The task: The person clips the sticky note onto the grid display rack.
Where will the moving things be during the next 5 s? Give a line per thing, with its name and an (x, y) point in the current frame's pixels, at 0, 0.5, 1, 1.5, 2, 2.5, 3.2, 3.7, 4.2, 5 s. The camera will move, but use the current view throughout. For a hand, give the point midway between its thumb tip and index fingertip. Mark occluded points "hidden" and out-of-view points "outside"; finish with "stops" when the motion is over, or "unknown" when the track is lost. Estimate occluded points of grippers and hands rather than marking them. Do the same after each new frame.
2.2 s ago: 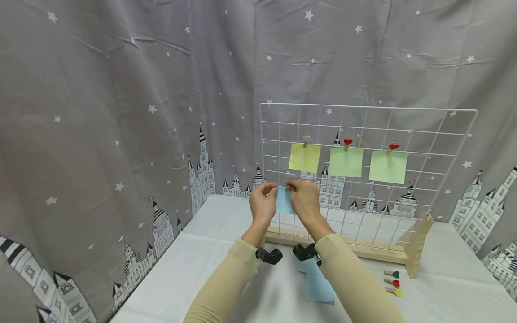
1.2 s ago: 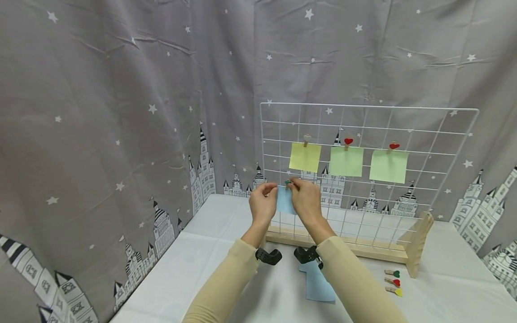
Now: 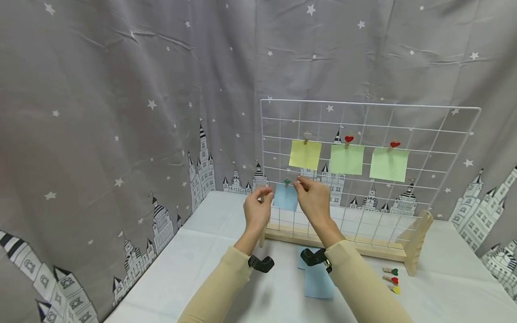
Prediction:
left hand: (263, 191) (263, 194) (265, 197) (270, 200) (277, 205) (282, 209) (285, 216) (289, 224) (293, 232) (295, 241)
right hand: (285, 179) (288, 182) (294, 186) (300, 191) (307, 199) (311, 205) (319, 216) (323, 222) (330, 228) (336, 238)

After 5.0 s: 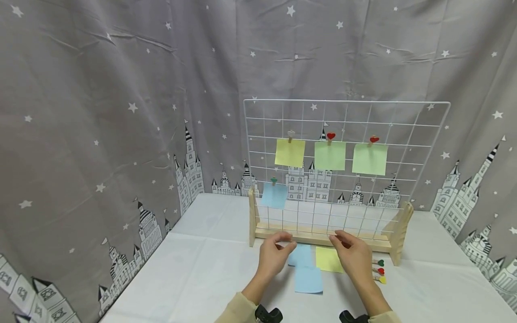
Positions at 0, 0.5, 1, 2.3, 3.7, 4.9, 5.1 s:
wooden clip with yellow heart: (381, 279) (381, 279) hidden hidden (377, 279) (374, 273) (373, 271)
left hand: (284, 239) (287, 246) (289, 250) (289, 258) (290, 269) (288, 262) (289, 261)
right hand: (323, 233) (329, 239) (336, 244) (357, 257) (369, 276) (368, 274) (365, 272)

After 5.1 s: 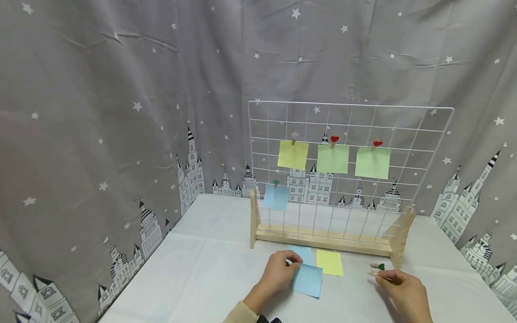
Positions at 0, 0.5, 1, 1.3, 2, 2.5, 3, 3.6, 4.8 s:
blue sticky note: (308, 280) (307, 278) (305, 271) (304, 266) (305, 254) (306, 242) (304, 237) (306, 232) (306, 222)
wooden clip with yellow heart: (375, 275) (374, 272) (366, 263) (363, 256) (356, 242) (349, 236) (345, 231) (341, 225) (329, 213)
left hand: (290, 263) (290, 260) (288, 255) (286, 248) (285, 238) (286, 227) (284, 222) (286, 218) (286, 207)
right hand: (366, 275) (362, 271) (355, 260) (351, 251) (344, 239) (340, 231) (336, 227) (332, 220) (319, 209)

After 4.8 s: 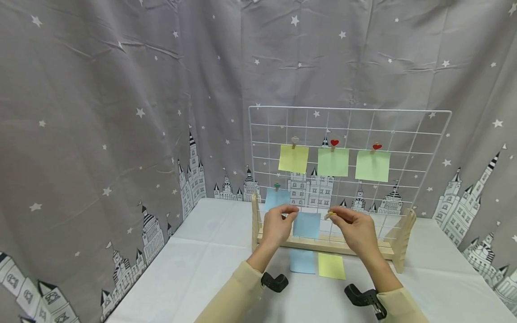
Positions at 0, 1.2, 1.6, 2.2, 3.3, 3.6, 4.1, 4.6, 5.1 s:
blue sticky note: (307, 225) (311, 213) (311, 208) (310, 205) stops
wooden clip with yellow heart: (330, 215) (318, 202) (316, 198) (314, 193) (311, 190) stops
left hand: (287, 210) (292, 198) (291, 194) stops
right hand: (320, 212) (310, 199) (307, 194) (305, 190) (300, 188) (300, 187) (302, 186) (304, 186) (307, 188)

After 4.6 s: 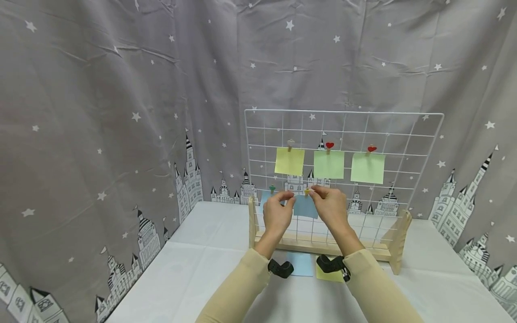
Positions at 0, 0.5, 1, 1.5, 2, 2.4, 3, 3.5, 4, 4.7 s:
left hand: (285, 195) (285, 197) (285, 202) (284, 207) (282, 216) (278, 222) (276, 228) (274, 233) (276, 239) (279, 246)
right hand: (301, 188) (303, 190) (307, 194) (311, 200) (318, 207) (323, 215) (334, 224) (341, 229) (347, 237) (357, 249)

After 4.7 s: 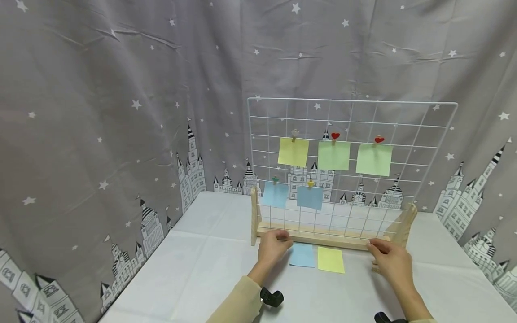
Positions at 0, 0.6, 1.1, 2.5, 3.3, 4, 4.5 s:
blue sticky note: (302, 255) (302, 255) (301, 255) (302, 254) (304, 250) (309, 250) (311, 250)
left hand: (281, 238) (283, 244) (283, 245) (281, 243) (283, 238) (290, 237) (293, 236)
right hand: (359, 242) (374, 256) (378, 264) (372, 269) (371, 271) (370, 265) (365, 262)

